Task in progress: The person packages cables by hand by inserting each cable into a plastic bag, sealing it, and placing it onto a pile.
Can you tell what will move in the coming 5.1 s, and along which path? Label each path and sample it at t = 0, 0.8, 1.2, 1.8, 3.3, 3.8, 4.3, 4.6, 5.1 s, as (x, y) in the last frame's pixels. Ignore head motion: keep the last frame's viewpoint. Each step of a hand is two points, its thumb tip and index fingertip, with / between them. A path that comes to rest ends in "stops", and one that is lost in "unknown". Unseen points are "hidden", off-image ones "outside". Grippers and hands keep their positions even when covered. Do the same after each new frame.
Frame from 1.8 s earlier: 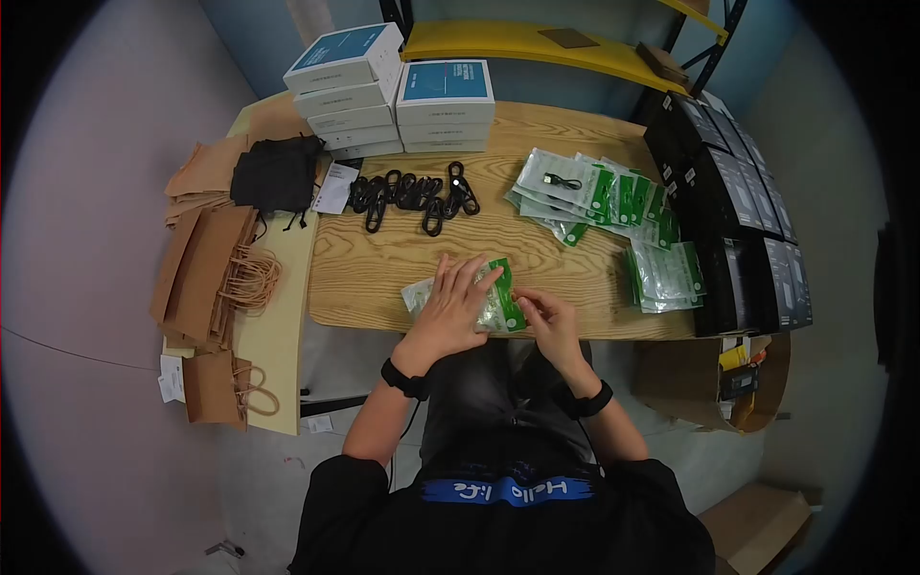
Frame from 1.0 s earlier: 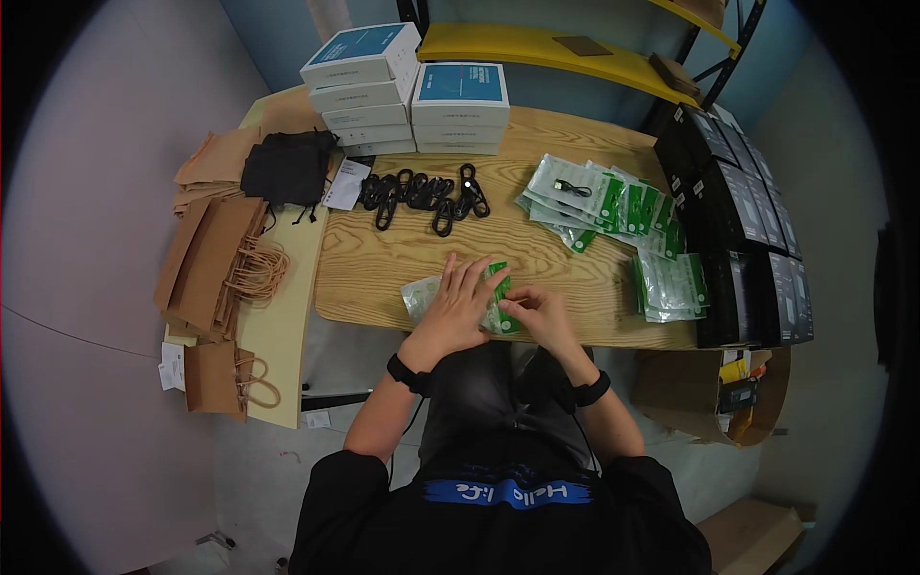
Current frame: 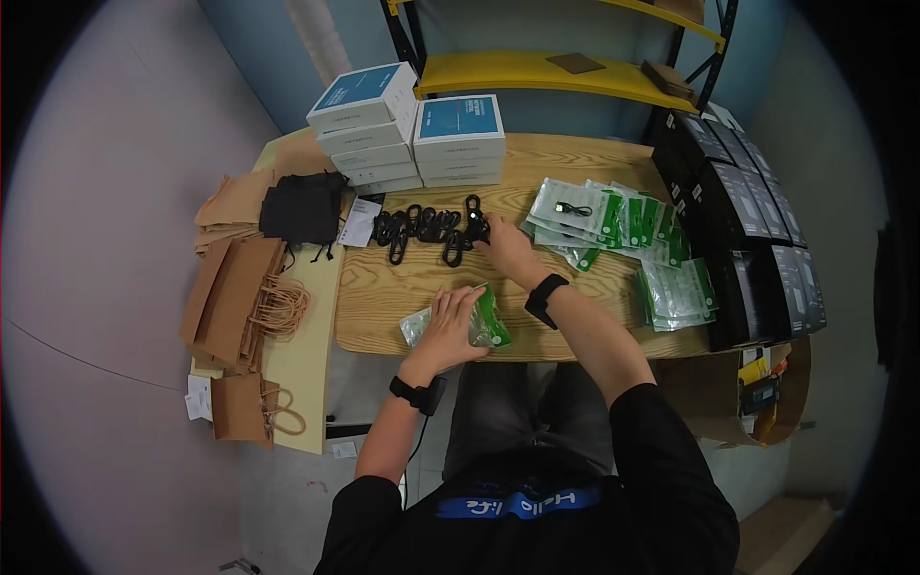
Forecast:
clear plastic bag with green top: (456, 321) (449, 321) (444, 322) (440, 322) (498, 342) (518, 363) (521, 361) (523, 372) (573, 293)
coiled black cable: (483, 230) (511, 305) (495, 319) (462, 335) (512, 341) (536, 364) (536, 367) (540, 372) (575, 305)
left hand: (486, 348)/(483, 287) (480, 345)/(475, 288) (476, 343)/(466, 288) (478, 345)/(464, 287) (501, 315)/(483, 279) (518, 323)/(518, 319) (533, 339)/(532, 336) (521, 326)/(522, 333) (548, 345)/(555, 321)
right hand: (479, 246)/(489, 218) (513, 315)/(510, 306) (499, 319)/(498, 302) (473, 318)/(470, 314) (521, 327)/(525, 319) (554, 336)/(550, 331) (548, 350)/(546, 345) (553, 345)/(547, 339) (604, 308)/(602, 300)

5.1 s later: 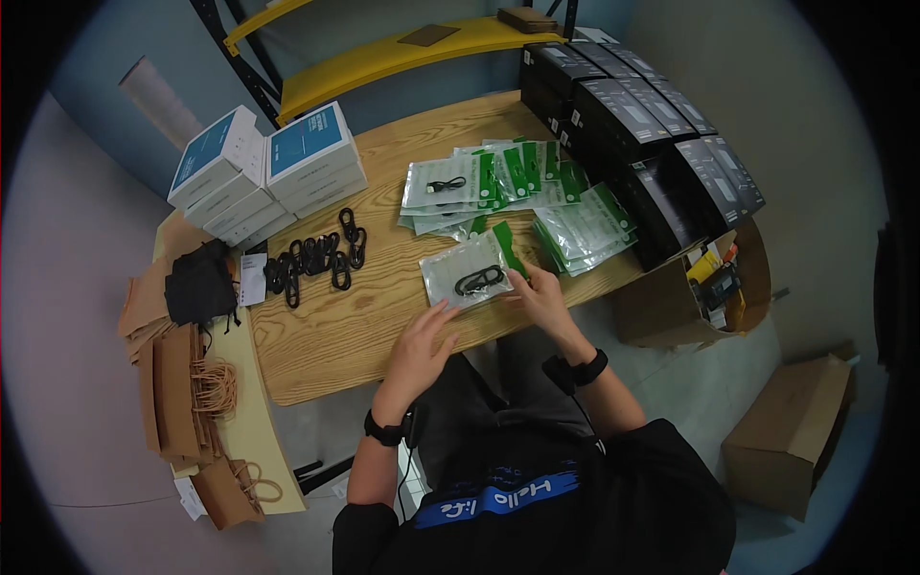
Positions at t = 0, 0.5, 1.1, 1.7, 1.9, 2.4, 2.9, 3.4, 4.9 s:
clear plastic bag with green top: (473, 269) (468, 261) (447, 263) (459, 270) stops
clear plastic bag with green top: (585, 226) (585, 229) (539, 246) (389, 322) (385, 332) (371, 348) (374, 348) (343, 360) (355, 355)
coiled black cable: (356, 249) (356, 249) (356, 249) (356, 249) (356, 249) (356, 249) (356, 249) (356, 249) (385, 351)
left hand: (457, 336)/(456, 309) (473, 330)/(471, 299) (465, 311)/(446, 274) (345, 344)/(327, 322) (360, 342)/(317, 316) (423, 363)/(389, 300) (418, 364)/(393, 324) (388, 370)/(363, 341) (401, 359)/(360, 321)
right hand: (508, 273)/(505, 265) (555, 260)/(568, 244) (526, 287)/(521, 282) (441, 316)/(431, 314) (430, 325)/(429, 332) (417, 342)/(421, 348) (416, 345)/(428, 349) (368, 322)/(381, 321) (392, 360)/(381, 326)

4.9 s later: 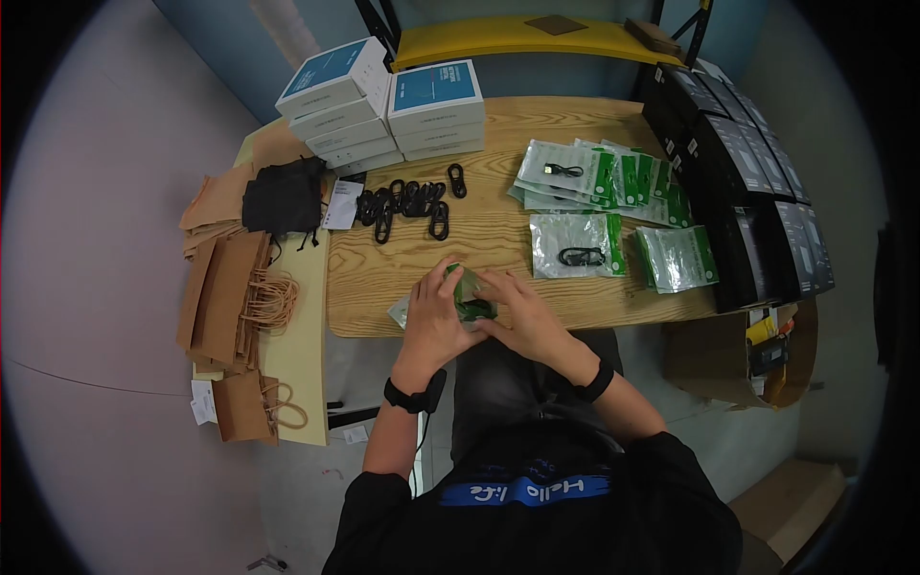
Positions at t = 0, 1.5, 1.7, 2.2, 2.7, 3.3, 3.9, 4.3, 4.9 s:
clear plastic bag with green top: (444, 305) (495, 336) (498, 337) (499, 331) (562, 233) stops
clear plastic bag with green top: (677, 257) (677, 257) (677, 257) (677, 257) (677, 257) (679, 255) (507, 294) stops
coiled black cable: (476, 309) (500, 346) (505, 347) (513, 340) (560, 245) stops
coiled black cable: (438, 221) (438, 221) (438, 221) (438, 221) (449, 240) (472, 277) (413, 275) (555, 303) (569, 306)
left hand: (484, 322)/(462, 272) (498, 311)/(490, 305) (492, 297)/(490, 304) (491, 279)/(490, 291) (458, 265)/(450, 241) (468, 295)/(466, 278) (419, 296)/(413, 283) (524, 330)/(524, 310) (538, 335)/(540, 271)
right hand: (480, 319)/(481, 283) (517, 323)/(523, 322) (523, 320)/(527, 322) (535, 309)/(529, 307) (623, 266)/(635, 244) (670, 274)/(674, 274) (462, 344)/(473, 332) (556, 296)/(548, 299) (560, 312)/(557, 303)

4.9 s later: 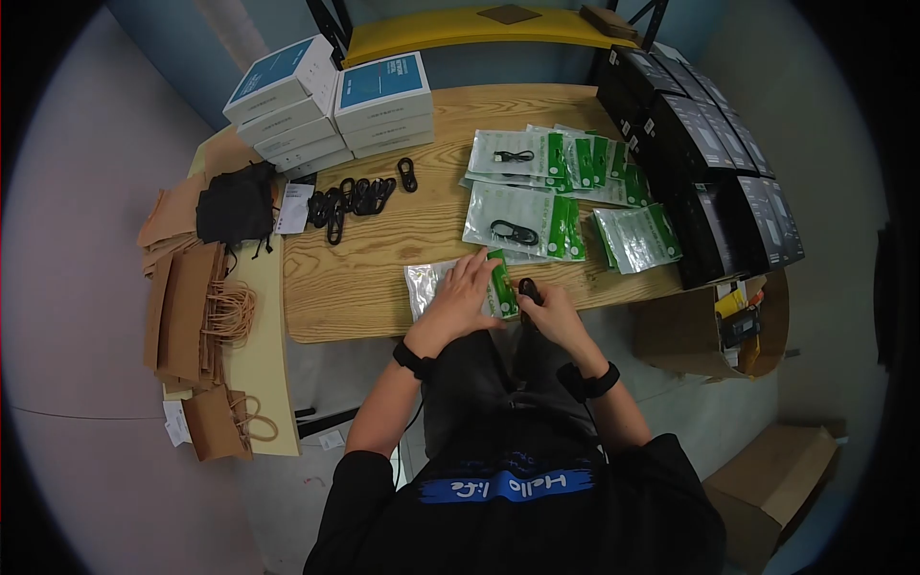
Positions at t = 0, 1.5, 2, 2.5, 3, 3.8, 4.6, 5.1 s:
clear plastic bag with green top: (460, 289) (452, 293) (448, 286) (457, 293) (462, 303) (470, 336) (475, 305) (506, 197)
coiled black cable: (529, 293) (503, 284) (488, 292) (473, 302) (469, 308) (485, 335) (485, 321) (486, 207)
left hand: (499, 325)/(496, 261) (494, 322)/(487, 266) (498, 312)/(478, 261) (486, 296)/(451, 240) (461, 287)/(458, 270) (465, 307)/(478, 288) (470, 266)/(469, 265) (393, 229)/(383, 204)
right hand: (520, 301)/(516, 291) (502, 287)/(500, 274) (495, 305)/(498, 280) (501, 296)/(508, 290) (495, 297)/(495, 283) (492, 316)/(499, 312) (512, 280)/(515, 293) (576, 237)/(588, 221)

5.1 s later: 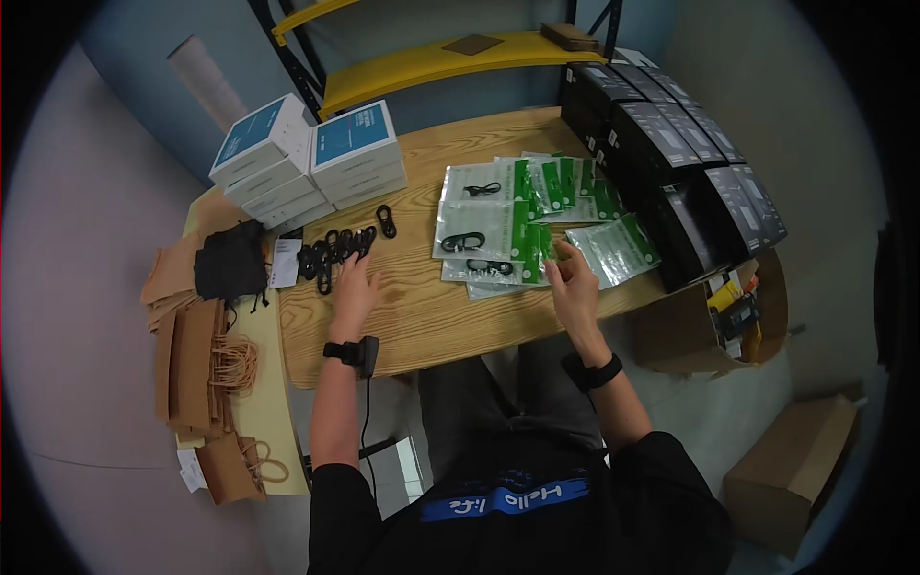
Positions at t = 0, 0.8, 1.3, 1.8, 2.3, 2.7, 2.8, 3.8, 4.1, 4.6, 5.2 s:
clear plastic bag with green top: (614, 250) (502, 290) (396, 330) (405, 326) (412, 333) (417, 329) (417, 329) (421, 328) (420, 327) (449, 343) (452, 368)
coiled black cable: (365, 243) (355, 291) (446, 333) (471, 311) (468, 311) (469, 318) (463, 320) (447, 335) (436, 332) (447, 356) (457, 380)
left hand: (377, 274)/(366, 252) (367, 310)/(350, 289) (436, 361)/(439, 335) (451, 345)/(426, 285) (454, 352)/(436, 294) (460, 352)/(445, 296) (462, 350)/(446, 297) (450, 363)/(431, 303) (452, 362)/(431, 299) (448, 331)/(443, 308) (449, 343)/(449, 342)
right hand: (547, 261)/(558, 244) (491, 343)/(490, 339) (442, 337)/(446, 319) (472, 306)/(468, 299) (468, 310)/(467, 303) (467, 317)/(467, 307) (466, 318)/(467, 309) (466, 335)/(467, 326) (457, 339)/(457, 330) (469, 333)/(472, 309) (472, 348)/(481, 353)

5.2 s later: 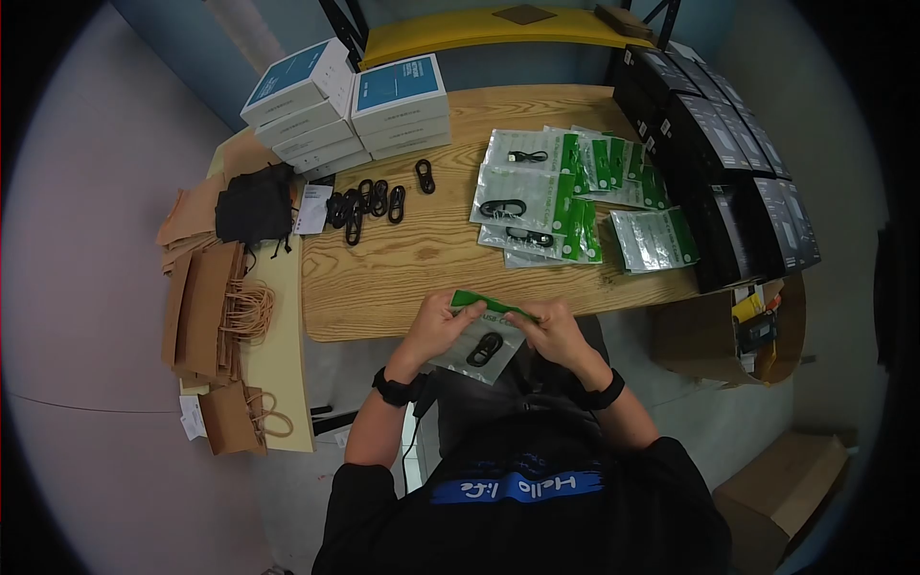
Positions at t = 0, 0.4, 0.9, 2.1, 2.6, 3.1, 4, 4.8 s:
clear plastic bag with green top: (482, 336) (476, 330) (518, 215) (499, 214) stops
clear plastic bag with green top: (654, 239) (654, 239) (654, 239) (573, 271) (492, 290) (491, 290) stops
coiled black cable: (484, 349) (477, 344) (503, 236) (485, 234) stops
coiled black cable: (425, 177) (425, 177) (425, 177) (420, 190) (398, 260) (571, 305) (556, 307) (554, 305)
left hand: (483, 310)/(482, 309) (468, 289)/(463, 304) (425, 222)/(417, 206) (432, 213)/(428, 200) (398, 277)/(387, 262) (524, 324)/(516, 283) (519, 322)/(516, 271) (517, 326)/(516, 278)
right hand: (506, 318)/(513, 325) (507, 318)/(510, 329) (565, 229)/(549, 230) (551, 311)/(562, 317) (456, 330)/(462, 319) (571, 288)/(563, 292) (542, 305)/(541, 293) (538, 303)/(541, 288)

